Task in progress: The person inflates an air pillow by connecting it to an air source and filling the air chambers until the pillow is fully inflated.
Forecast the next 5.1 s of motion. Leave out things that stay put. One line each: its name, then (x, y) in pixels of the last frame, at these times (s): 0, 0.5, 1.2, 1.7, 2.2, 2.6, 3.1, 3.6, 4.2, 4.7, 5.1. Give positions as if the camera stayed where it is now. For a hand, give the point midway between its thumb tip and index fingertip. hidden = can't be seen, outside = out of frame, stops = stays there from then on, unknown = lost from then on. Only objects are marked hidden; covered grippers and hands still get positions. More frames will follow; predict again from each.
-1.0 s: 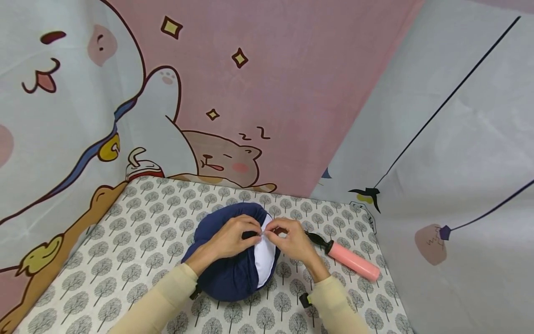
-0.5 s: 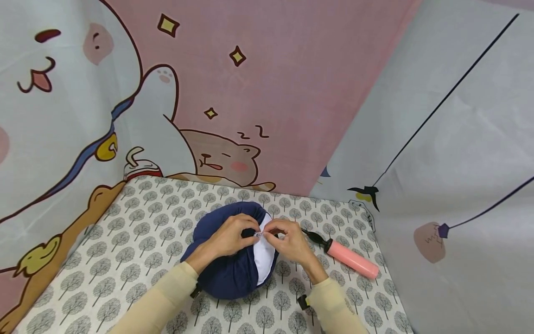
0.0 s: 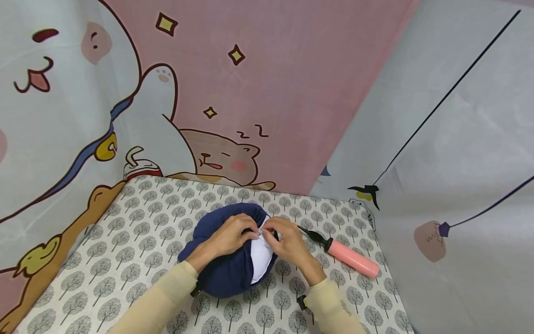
left hand: (265, 236) (264, 236) (264, 236) (270, 243) (263, 244) (269, 242) (262, 252) (256, 273) stops
right hand: (269, 232) (266, 232) (265, 234) (274, 243) (277, 244) (278, 245) (274, 251) (270, 251) (276, 252) (283, 251) (280, 246)

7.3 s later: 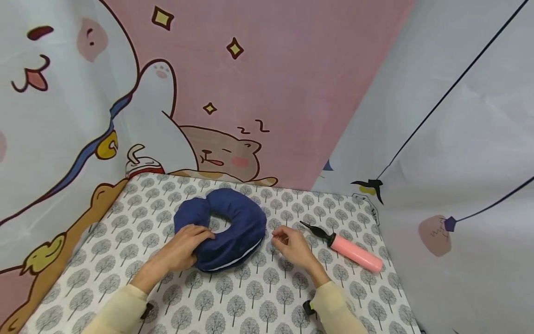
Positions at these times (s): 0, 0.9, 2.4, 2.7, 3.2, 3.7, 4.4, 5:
navy blue inflatable neck pillow: (221, 230) (221, 231) (221, 231) (220, 230) (218, 226) (225, 226) (225, 225) (232, 222)
left hand: (210, 245) (252, 226) (269, 227) (269, 224) (267, 211) (275, 225) (273, 221) (281, 217)
right hand: (278, 238) (271, 231) (273, 231) (272, 233) (266, 238) (276, 229) (275, 230) (283, 227)

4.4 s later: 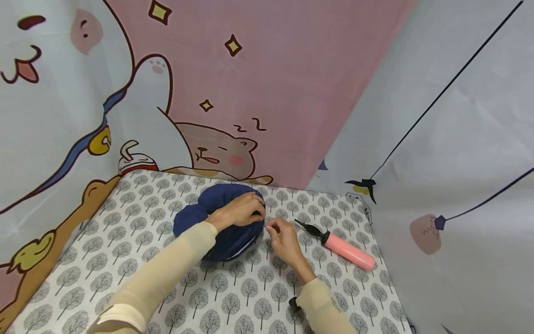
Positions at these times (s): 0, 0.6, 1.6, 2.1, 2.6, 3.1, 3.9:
navy blue inflatable neck pillow: (221, 223) (228, 220) (233, 212) (234, 209) (242, 216) stops
left hand: (269, 219) (276, 215) (276, 202) (275, 195) (251, 187) (227, 188) (219, 195)
right hand: (271, 228) (278, 225) (273, 230) (268, 234) (282, 242) (277, 234) (283, 225)

